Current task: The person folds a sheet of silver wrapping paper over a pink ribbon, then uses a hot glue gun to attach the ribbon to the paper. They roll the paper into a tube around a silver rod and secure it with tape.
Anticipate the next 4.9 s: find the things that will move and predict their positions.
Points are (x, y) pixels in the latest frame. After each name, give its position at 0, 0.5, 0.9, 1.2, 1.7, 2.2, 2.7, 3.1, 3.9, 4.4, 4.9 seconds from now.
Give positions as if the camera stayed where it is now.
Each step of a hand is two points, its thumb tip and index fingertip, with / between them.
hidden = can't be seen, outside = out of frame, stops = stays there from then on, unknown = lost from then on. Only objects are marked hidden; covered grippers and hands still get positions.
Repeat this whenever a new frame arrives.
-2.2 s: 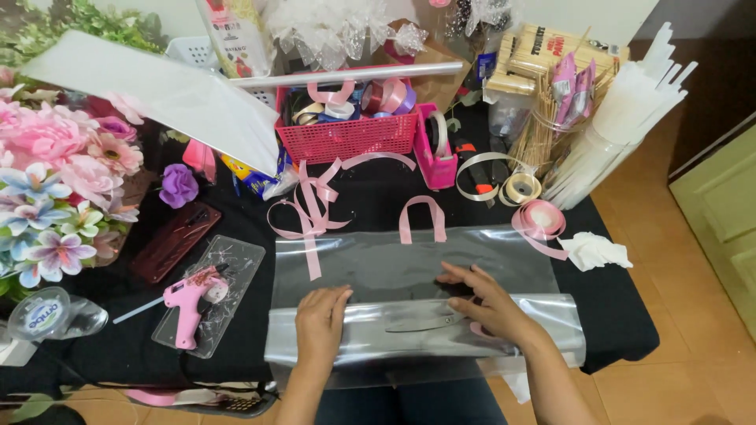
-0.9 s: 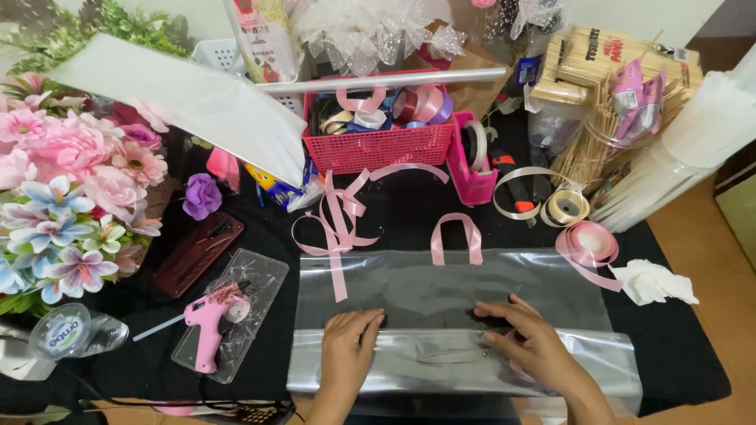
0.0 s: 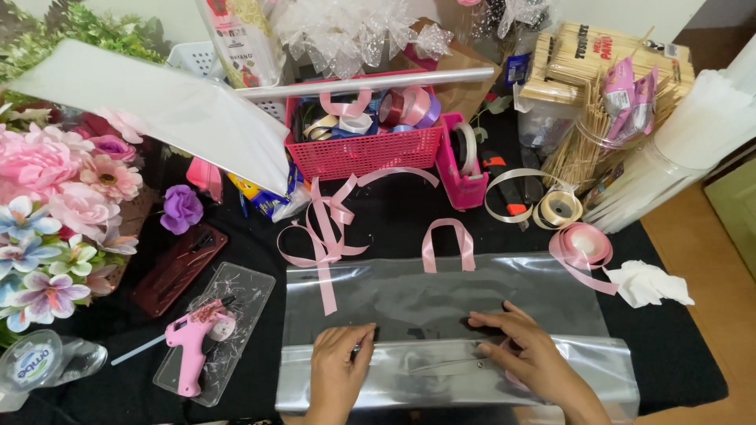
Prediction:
pink-handled scissors: (482, 362) (482, 362) (482, 362) (482, 362) (482, 362) (482, 362) (482, 362) (486, 367) (551, 302) (510, 223) (498, 221)
right hand: (482, 345)/(469, 316) (502, 324)/(494, 296) (482, 284)/(480, 242) (475, 292)/(470, 258) (478, 293)/(472, 249) (473, 299)/(468, 261) (471, 304)/(467, 259) (495, 378)/(487, 329) (559, 324)/(563, 292) (515, 235)/(519, 217) (488, 290)/(488, 258)

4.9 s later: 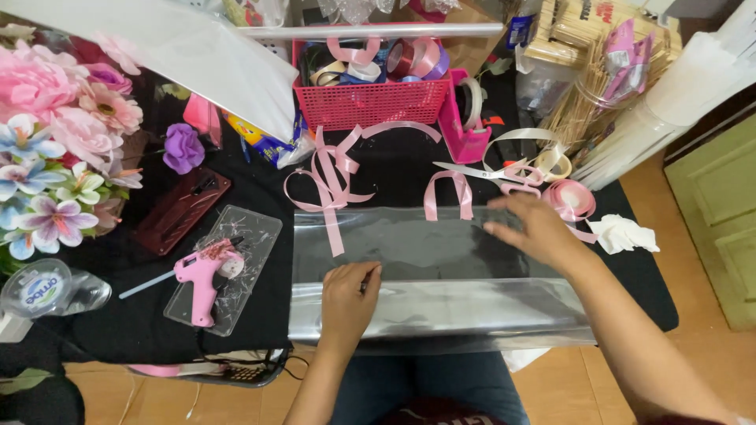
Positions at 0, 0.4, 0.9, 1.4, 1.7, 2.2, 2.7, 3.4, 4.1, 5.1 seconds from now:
clear silvery cellophane sheet: (439, 281) (438, 286) (436, 281) (440, 278) (454, 219) (438, 199) (437, 219) (439, 275) (424, 237) (445, 249)
left hand: (378, 270)/(379, 267) (391, 281)/(384, 265) (381, 230)/(377, 212) (402, 215)/(401, 212) (397, 117)/(395, 122) (381, 117)/(380, 86) (389, 295)/(391, 277) (388, 389)/(405, 379) (373, 327)/(297, 301) (330, 277)/(342, 280)
right hand: (489, 233)/(490, 205) (470, 327)/(484, 323) (461, 319)/(466, 320) (476, 321)/(478, 316) (503, 292)/(505, 283) (472, 225)/(470, 199) (456, 335)/(446, 269) (518, 374)/(499, 361) (596, 254)/(581, 245) (552, 274)/(537, 263)

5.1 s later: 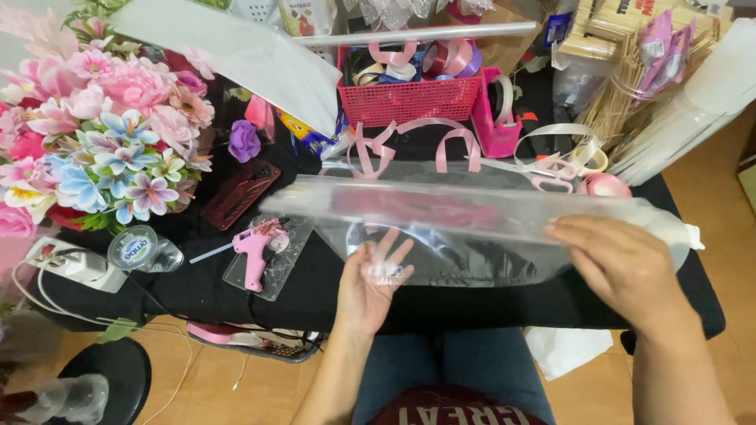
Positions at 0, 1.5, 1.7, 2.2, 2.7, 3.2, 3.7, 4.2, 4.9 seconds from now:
clear silvery cellophane sheet: (467, 222) (460, 233) (471, 241) (439, 255) (494, 153) (483, 235) (463, 234) (477, 221) (482, 216)
left hand: (363, 245)/(373, 249) (404, 303)/(389, 270) (402, 308)/(410, 276) (459, 336)/(434, 275) (461, 261)/(478, 247) (419, 296)/(432, 278) (373, 294)/(406, 274) (413, 286)/(423, 278) (413, 282)/(422, 275)
right hand: (566, 244)/(552, 233) (507, 248)/(495, 241) (496, 290)/(484, 281) (489, 256)/(471, 244) (629, 150)/(598, 130) (510, 287)/(500, 283) (609, 315)/(681, 311) (532, 296)/(525, 284) (551, 289)/(544, 280)

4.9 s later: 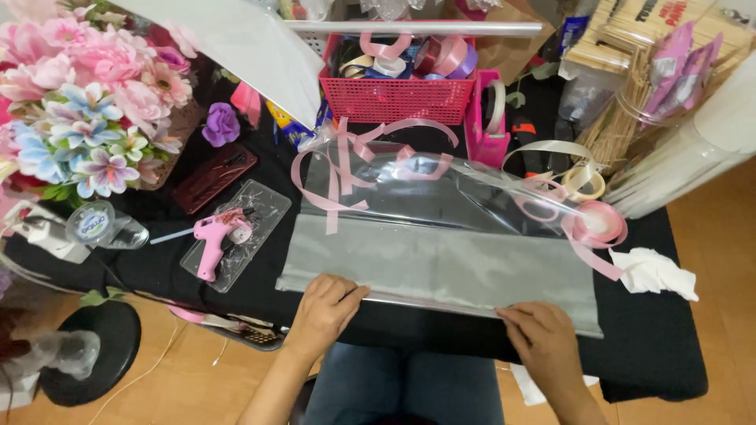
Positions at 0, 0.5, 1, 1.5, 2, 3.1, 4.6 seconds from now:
clear silvery cellophane sheet: (442, 234) (426, 241) (425, 240) (428, 240) (418, 234) (407, 239) (407, 243)
left hand: (357, 295)/(365, 289) (276, 297)/(286, 288) (342, 321)/(335, 305) (341, 310)/(351, 301) (297, 295)/(306, 291) (348, 312)/(361, 311) (297, 306)/(295, 294)
right hand: (506, 322)/(499, 311) (555, 339)/(544, 327) (557, 337)/(549, 325) (563, 338)/(557, 326) (570, 322)/(557, 321) (522, 341)/(527, 314) (479, 322)/(477, 327)

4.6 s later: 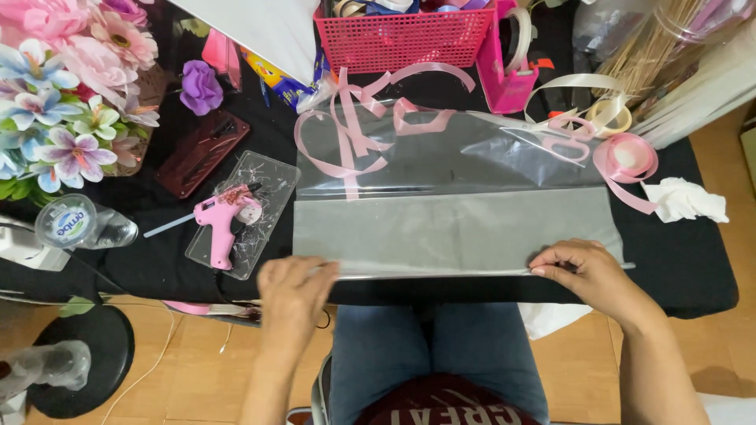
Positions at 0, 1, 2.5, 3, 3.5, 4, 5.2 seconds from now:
left hand: (343, 280)/(341, 267) (423, 285)/(432, 277) (332, 281)/(342, 271) (323, 276)/(336, 269) (323, 270)/(330, 266) (323, 268)/(327, 265) (321, 263)/(336, 255)
right hand: (535, 268)/(532, 273) (595, 268)/(583, 264) (596, 265)/(587, 260) (593, 274)/(593, 264) (594, 283)/(591, 276) (597, 268)/(592, 268) (577, 263)/(574, 260)

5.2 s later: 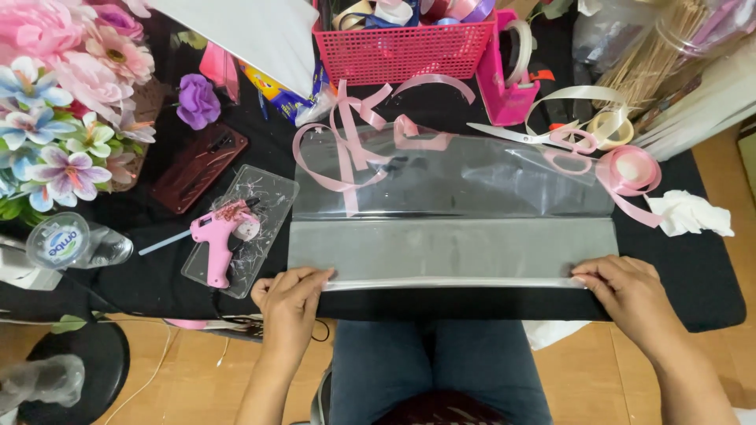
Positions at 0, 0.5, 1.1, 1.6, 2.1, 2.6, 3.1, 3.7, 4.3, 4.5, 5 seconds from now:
clear silvery cellophane sheet: (454, 213) (451, 212) (453, 214) (459, 216) (454, 218) (458, 223) (459, 224) (458, 222) (459, 226) stops
left hand: (319, 282)/(334, 274) (339, 291)/(340, 282) (336, 276)/(341, 274) (345, 290)/(352, 281) (342, 280)/(353, 275) (341, 292)/(353, 281) (343, 288)/(358, 280) (357, 279)/(360, 273) (369, 287)/(362, 274) (365, 284)/(362, 284) (365, 267)/(359, 270)
right hand: (580, 280)/(577, 277) (563, 294)/(563, 282) (564, 279)/(555, 273) (548, 297)/(548, 281) (550, 280)/(546, 278) (553, 294)/(546, 283) (548, 280)/(540, 276) (541, 284)/(531, 275) (533, 288)/(532, 277) (537, 287)/(535, 280) (537, 279)/(530, 273)

